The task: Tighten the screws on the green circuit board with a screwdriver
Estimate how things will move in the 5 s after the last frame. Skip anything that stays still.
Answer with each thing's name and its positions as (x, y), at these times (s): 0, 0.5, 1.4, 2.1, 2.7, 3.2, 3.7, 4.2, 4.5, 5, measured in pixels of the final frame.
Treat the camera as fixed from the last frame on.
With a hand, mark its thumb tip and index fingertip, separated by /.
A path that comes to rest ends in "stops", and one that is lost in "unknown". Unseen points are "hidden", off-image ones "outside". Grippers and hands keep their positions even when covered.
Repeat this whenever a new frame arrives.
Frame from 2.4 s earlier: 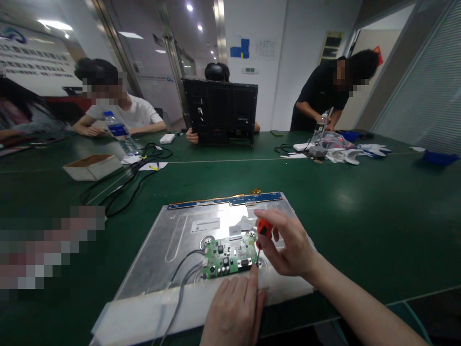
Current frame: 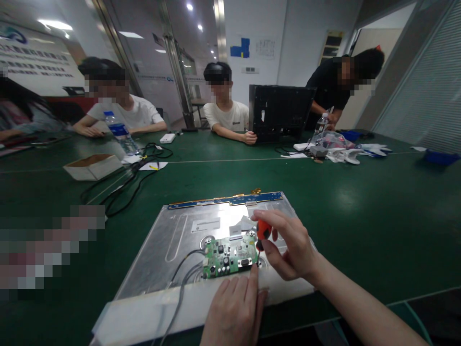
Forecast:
orange-handled screwdriver: (263, 235) (264, 237) (260, 234) (261, 232) (267, 234) (263, 234) (259, 243) (263, 233) stops
right hand: (267, 243)/(254, 218) (256, 243)/(253, 223) (255, 238)/(253, 220) (251, 237)/(254, 228) (258, 251)/(255, 230) (260, 241)/(254, 230) (247, 231)/(251, 225) (242, 244)/(257, 231) (253, 235)/(256, 226) (253, 248)/(254, 226)

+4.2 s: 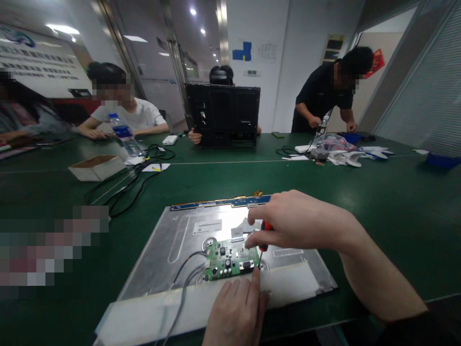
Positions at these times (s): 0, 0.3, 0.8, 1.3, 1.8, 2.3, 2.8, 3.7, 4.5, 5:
right hand: (245, 246)/(259, 233) (255, 237)/(259, 228) (256, 250)/(256, 228) (268, 241)/(255, 232) (259, 237)/(260, 229) (248, 236)/(258, 222) (266, 244)/(251, 231) (259, 247)/(246, 233) (243, 245)/(251, 220) (254, 253)/(247, 221)

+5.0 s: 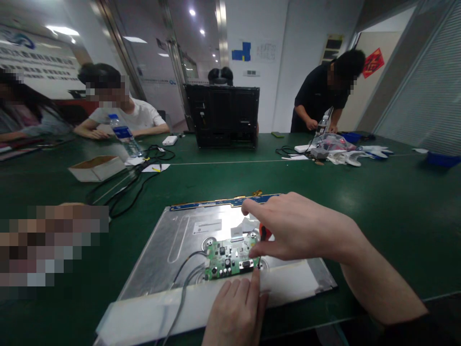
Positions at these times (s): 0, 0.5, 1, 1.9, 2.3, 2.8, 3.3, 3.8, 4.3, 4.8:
right hand: (254, 252)/(246, 220) (262, 249)/(249, 230) (264, 246)/(256, 235) (247, 251)/(256, 235) (256, 252)/(254, 230) (263, 242)/(256, 231) (251, 236)/(256, 229) (243, 237)/(260, 230) (246, 244)/(256, 230) (253, 249)/(255, 230)

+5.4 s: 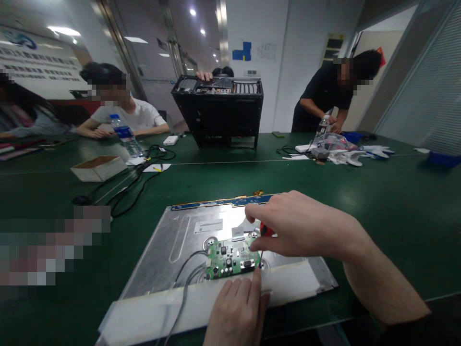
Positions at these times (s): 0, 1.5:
left hand: (264, 294)/(262, 273) (251, 262)/(259, 262)
right hand: (255, 247)/(256, 229) (266, 241)/(256, 238)

